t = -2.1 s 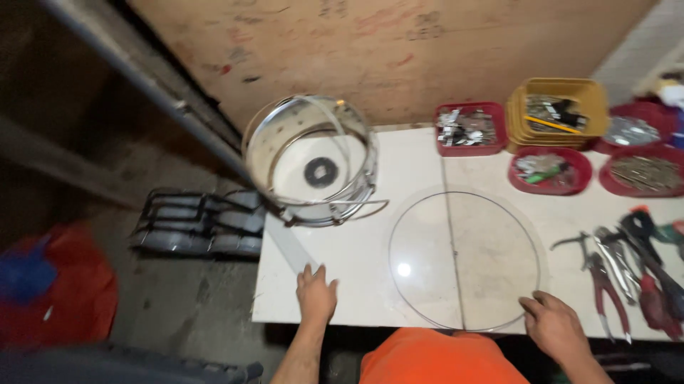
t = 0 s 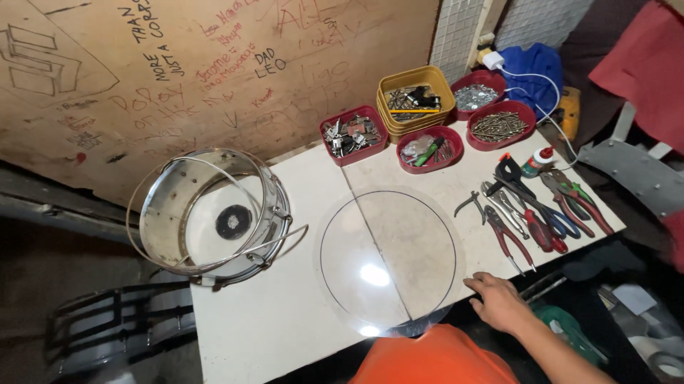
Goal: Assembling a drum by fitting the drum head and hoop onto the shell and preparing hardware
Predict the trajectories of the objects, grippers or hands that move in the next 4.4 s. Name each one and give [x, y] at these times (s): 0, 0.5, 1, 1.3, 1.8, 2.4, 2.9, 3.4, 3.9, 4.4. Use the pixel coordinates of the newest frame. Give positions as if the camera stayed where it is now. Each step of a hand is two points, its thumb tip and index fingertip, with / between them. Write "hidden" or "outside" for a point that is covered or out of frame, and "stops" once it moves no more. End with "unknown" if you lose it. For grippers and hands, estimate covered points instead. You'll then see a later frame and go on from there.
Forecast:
metal snare wire strip: hidden [86, 210] [325, 94] [385, 71] [370, 75] [353, 71] [369, 76] [382, 75] stops
right hand: [473, 301]/[465, 280] [464, 292]/[456, 267] [463, 291]/[456, 262] [466, 289]/[457, 260] [469, 285]/[461, 257] [466, 278]/[458, 252] [465, 282]/[457, 254] [462, 290]/[455, 261] [458, 294]/[453, 264] [458, 294]/[453, 263]

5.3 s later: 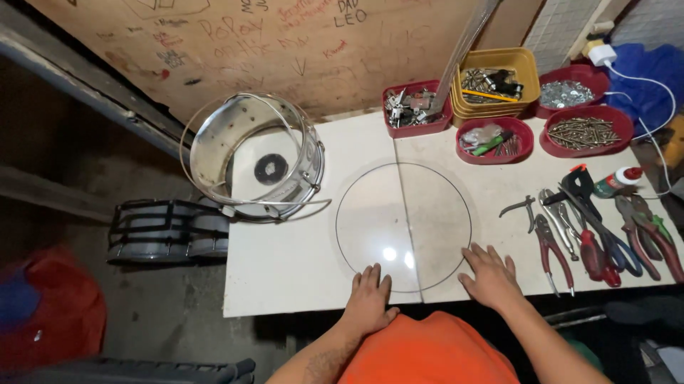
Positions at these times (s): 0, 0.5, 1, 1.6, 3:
clear round drum head sheet: [404, 227] [416, 226] [422, 231] [415, 226] [415, 226]
curved white hoop strip: [296, 149] [296, 149] [296, 149] [296, 149] [292, 163]
left hand: [397, 312]/[387, 277] [428, 308]/[416, 276] [432, 302]/[420, 276] [327, 215]/[318, 222] [282, 174]/[295, 178]
right hand: [461, 274]/[464, 250] outside unknown

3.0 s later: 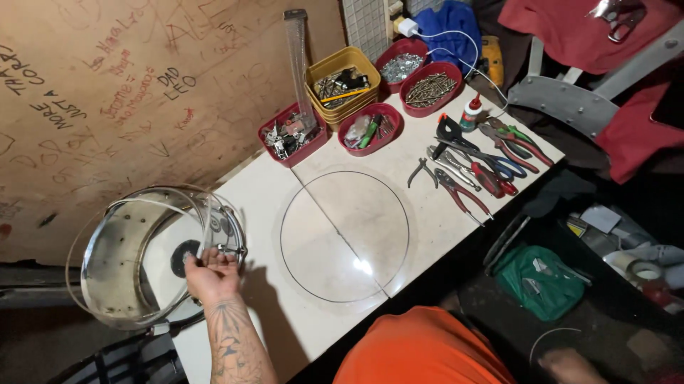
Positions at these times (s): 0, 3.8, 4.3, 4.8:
curved white hoop strip: [200, 240] [65, 183] [101, 227] [110, 226]
left hand: [192, 258]/[206, 254] [110, 251]/[116, 259] [145, 275]/[151, 281] [293, 300]/[293, 297]

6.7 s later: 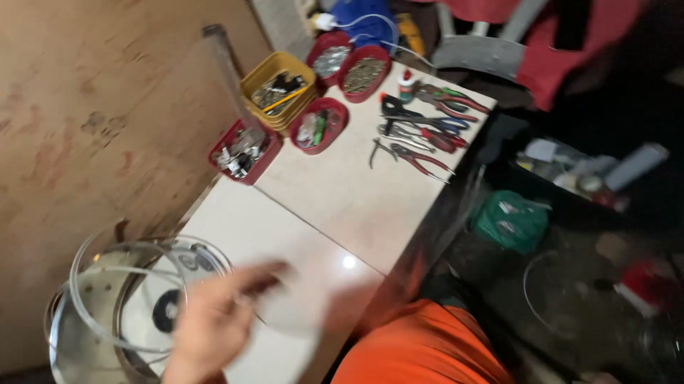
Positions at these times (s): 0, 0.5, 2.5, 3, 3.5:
clear round drum head sheet: [342, 272] [310, 205] [273, 344] [283, 342] [291, 341]
dark gray cloth: hidden hidden [371, 186] [327, 193] [388, 204]
left hand: [250, 298]/[277, 268] [293, 309]/[306, 282] outside unknown

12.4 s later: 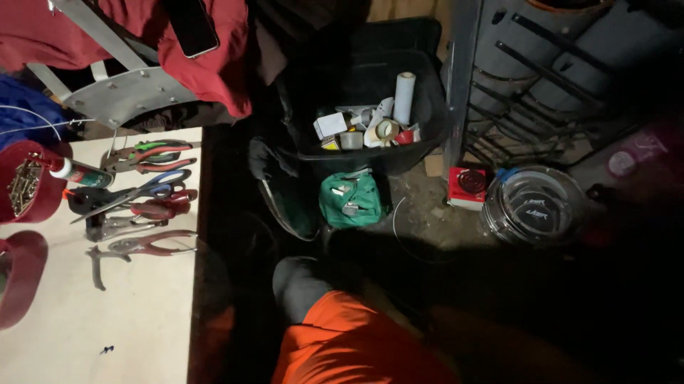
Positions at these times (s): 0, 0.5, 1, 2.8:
black smartphone: [192, 26] [192, 26] [192, 26] [189, 5]

